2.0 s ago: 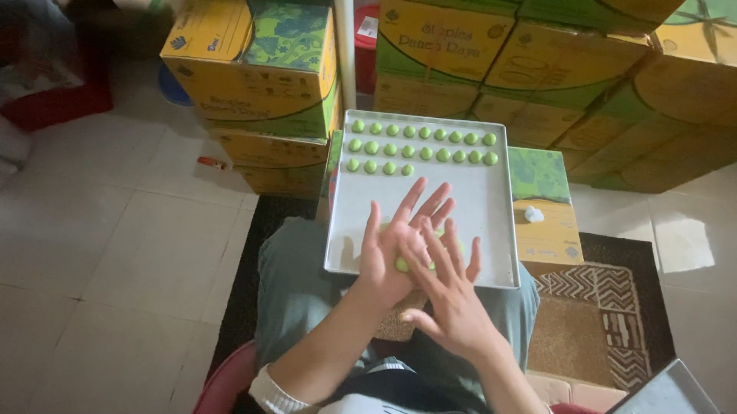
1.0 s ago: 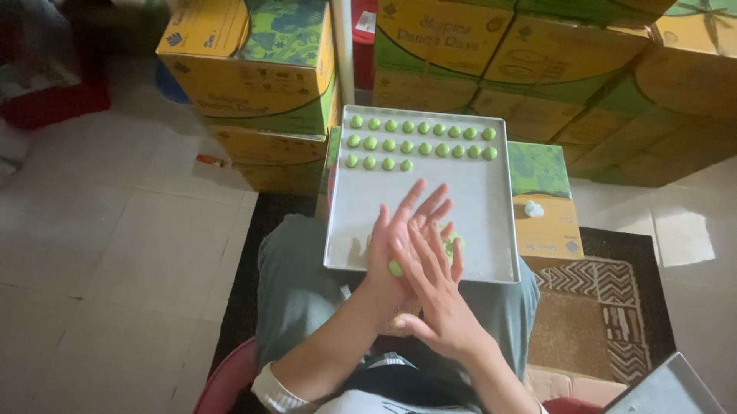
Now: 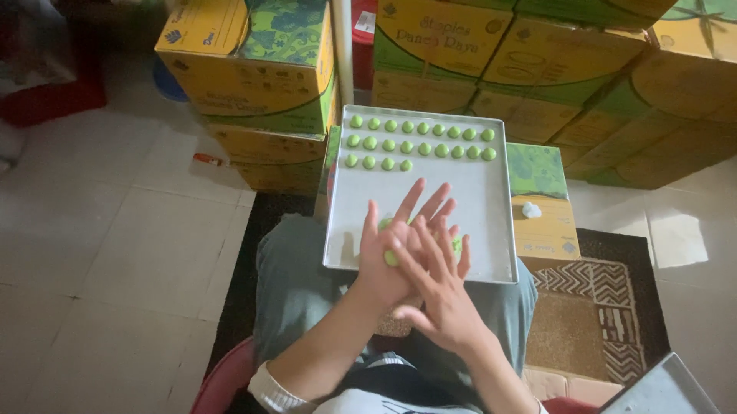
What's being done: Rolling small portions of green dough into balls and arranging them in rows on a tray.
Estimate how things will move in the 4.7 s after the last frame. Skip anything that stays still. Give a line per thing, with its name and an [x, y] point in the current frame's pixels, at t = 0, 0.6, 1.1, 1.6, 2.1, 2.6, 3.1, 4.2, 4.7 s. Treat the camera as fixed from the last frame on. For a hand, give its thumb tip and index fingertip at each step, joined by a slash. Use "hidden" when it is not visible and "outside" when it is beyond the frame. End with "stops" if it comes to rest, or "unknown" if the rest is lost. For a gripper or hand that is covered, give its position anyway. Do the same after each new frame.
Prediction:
green dough ball: [391, 258] [379, 267] [394, 267] [391, 260] [401, 263] [386, 258] [390, 259] [427, 168] [423, 168]
left hand: [371, 198]/[424, 180] [337, 194]/[393, 165] [344, 195]/[401, 169] [356, 193]/[414, 171] [379, 202]/[431, 183] [359, 196]/[407, 168] [355, 198]/[414, 172] [275, 204]/[304, 175] [285, 204]/[314, 178]
right hand: [394, 315]/[391, 242] [397, 330]/[380, 280] [402, 316]/[394, 251] [410, 316]/[406, 240] [400, 309]/[390, 240] [396, 309]/[390, 256] [403, 279]/[401, 241] [426, 177]/[431, 163] [425, 175]/[431, 164]

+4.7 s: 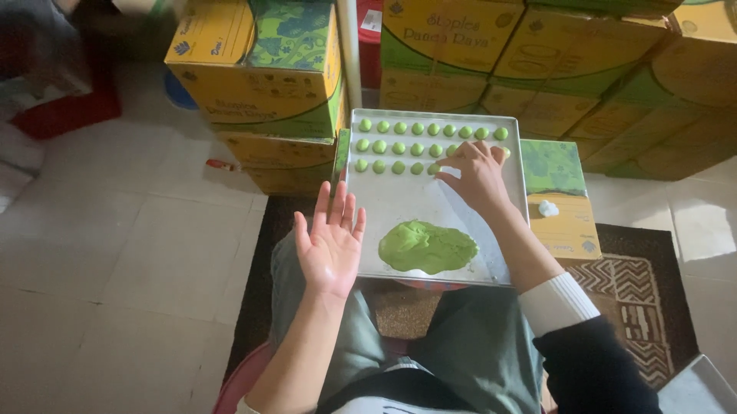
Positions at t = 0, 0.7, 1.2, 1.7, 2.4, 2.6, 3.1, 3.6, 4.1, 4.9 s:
green dough ball: hidden hidden hidden hidden hidden hidden [492, 244] [484, 257] [483, 251] hidden
left hand: [295, 212]/[322, 184] [307, 214]/[330, 189] [337, 215]/[361, 192] [334, 213]/[358, 191] [333, 215]/[356, 193] [339, 213]/[360, 191] [344, 213]/[367, 192] [363, 213]/[389, 193] [407, 213]/[441, 197] [418, 201]/[459, 190]
right hand: [435, 176]/[441, 165] [466, 213]/[464, 186] [462, 250]/[457, 244] [470, 264]/[453, 244] [481, 250]/[473, 236] [484, 258]/[476, 234] [490, 254]/[494, 222] [490, 267]/[481, 246] [474, 262]/[483, 242] [418, 261]/[431, 192]

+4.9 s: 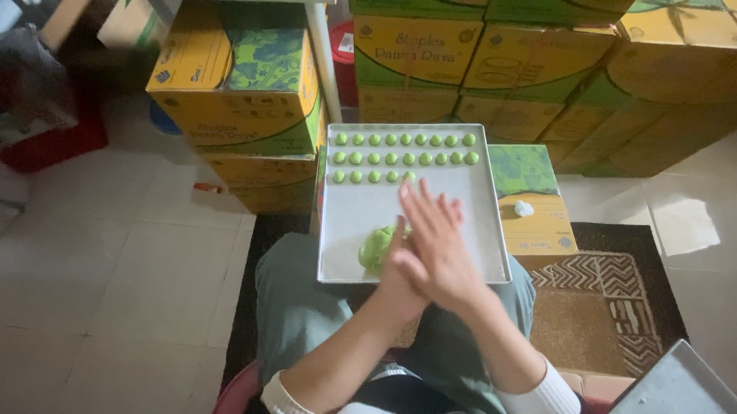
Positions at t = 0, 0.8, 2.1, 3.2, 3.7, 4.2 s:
green dough ball: hidden [421, 267] [396, 240] hidden hidden hidden
left hand: [389, 203]/[429, 190] [383, 216]/[443, 200] [386, 207]/[398, 189] [372, 286]/[363, 209] [366, 201]/[415, 177] [382, 199]/[432, 179]
right hand: [390, 258]/[399, 192] [465, 232]/[467, 192] [458, 243]/[459, 223] [377, 302]/[367, 216] [366, 327]/[358, 237] [374, 289]/[386, 206]

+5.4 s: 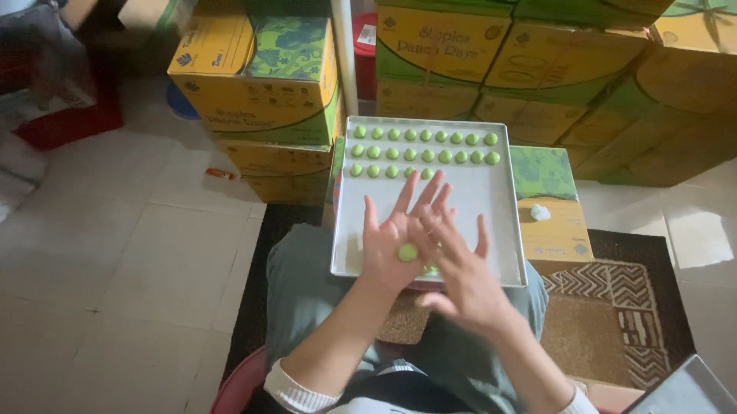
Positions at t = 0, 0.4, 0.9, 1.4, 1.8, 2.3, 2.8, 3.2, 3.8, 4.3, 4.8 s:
green dough ball: [407, 252] [397, 257] [408, 251] [405, 251] [402, 251] [418, 255] [408, 263] [410, 256] [411, 260] [400, 252] [396, 263]
left hand: [361, 196]/[415, 169] [362, 189]/[409, 165] [368, 193]/[427, 172] [391, 201]/[435, 183] [375, 195]/[428, 176] [392, 204]/[441, 184] [380, 205]/[435, 186] [371, 203]/[424, 179] [387, 208]/[435, 189] [363, 196]/[409, 174] [377, 200]/[417, 176]
right hand: [415, 312]/[408, 226] [404, 320]/[393, 244] [405, 304]/[408, 231] [394, 327]/[389, 253] [402, 312]/[401, 242] [404, 309]/[407, 227] [424, 302]/[430, 225] [414, 312]/[411, 238] [410, 310]/[407, 237] [430, 308]/[433, 236] [412, 322]/[399, 258]

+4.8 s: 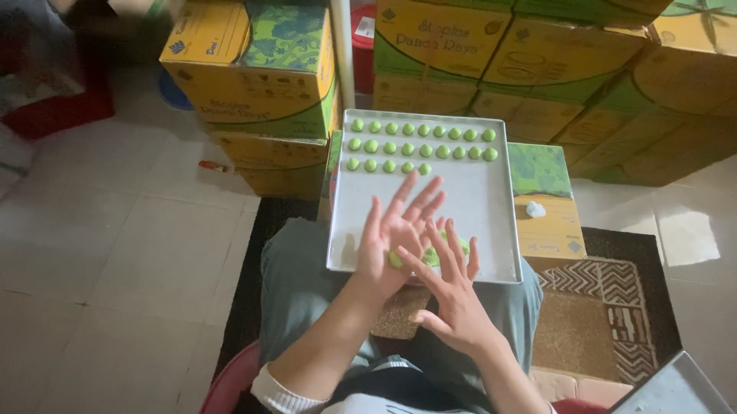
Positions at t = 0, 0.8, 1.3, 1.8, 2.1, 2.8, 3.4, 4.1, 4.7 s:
green dough ball: [395, 259] [400, 248] [409, 250] [408, 255] [407, 259] [408, 260] [403, 257] [460, 179] [442, 171]
left hand: [377, 195]/[417, 171] [369, 195]/[417, 174] [396, 212]/[439, 189] [390, 205]/[440, 190] [377, 201]/[432, 183] [383, 205]/[436, 187] [370, 200]/[425, 179] [333, 198]/[369, 176] [312, 201]/[340, 176]
right hand: [411, 318]/[398, 254] [413, 309]/[407, 241] [405, 299]/[405, 230] [406, 314]/[400, 248] [423, 309]/[419, 240] [424, 301]/[425, 229] [429, 264]/[433, 257] [460, 188]/[465, 176] [454, 170]/[457, 162]

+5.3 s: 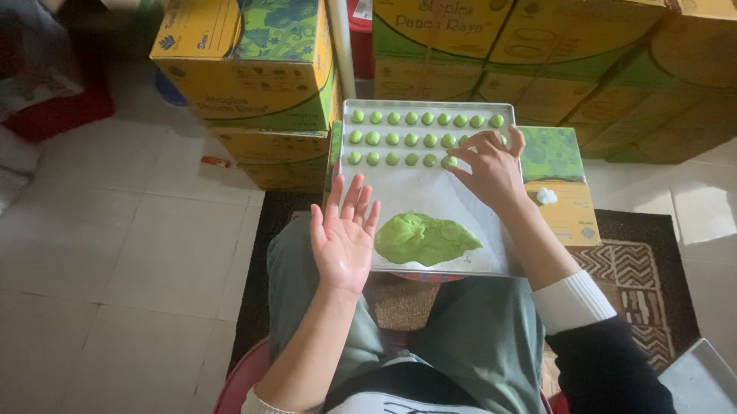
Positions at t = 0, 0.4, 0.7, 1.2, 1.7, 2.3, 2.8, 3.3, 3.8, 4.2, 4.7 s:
small piece of green dough: hidden hidden hidden hidden hidden [453, 239] [481, 205] [454, 218] [426, 231] [422, 231] hidden
left hand: [312, 204]/[337, 176] [313, 206]/[336, 179] [330, 207]/[352, 181] [336, 208]/[358, 181] [341, 206]/[361, 182] [351, 207]/[372, 185] [383, 203]/[406, 184] [407, 189]/[420, 174] [426, 192]/[436, 172] [412, 191]/[431, 176] [396, 258]/[406, 172]
right hand: [448, 169]/[451, 152] [455, 207]/[461, 184] [444, 249]/[443, 232] [442, 245]/[444, 236] [452, 236]/[447, 229] [457, 248]/[450, 241] [482, 214]/[479, 196] [418, 239]/[415, 229] [434, 230]/[433, 182] [486, 204]/[491, 157] [386, 290]/[383, 202]

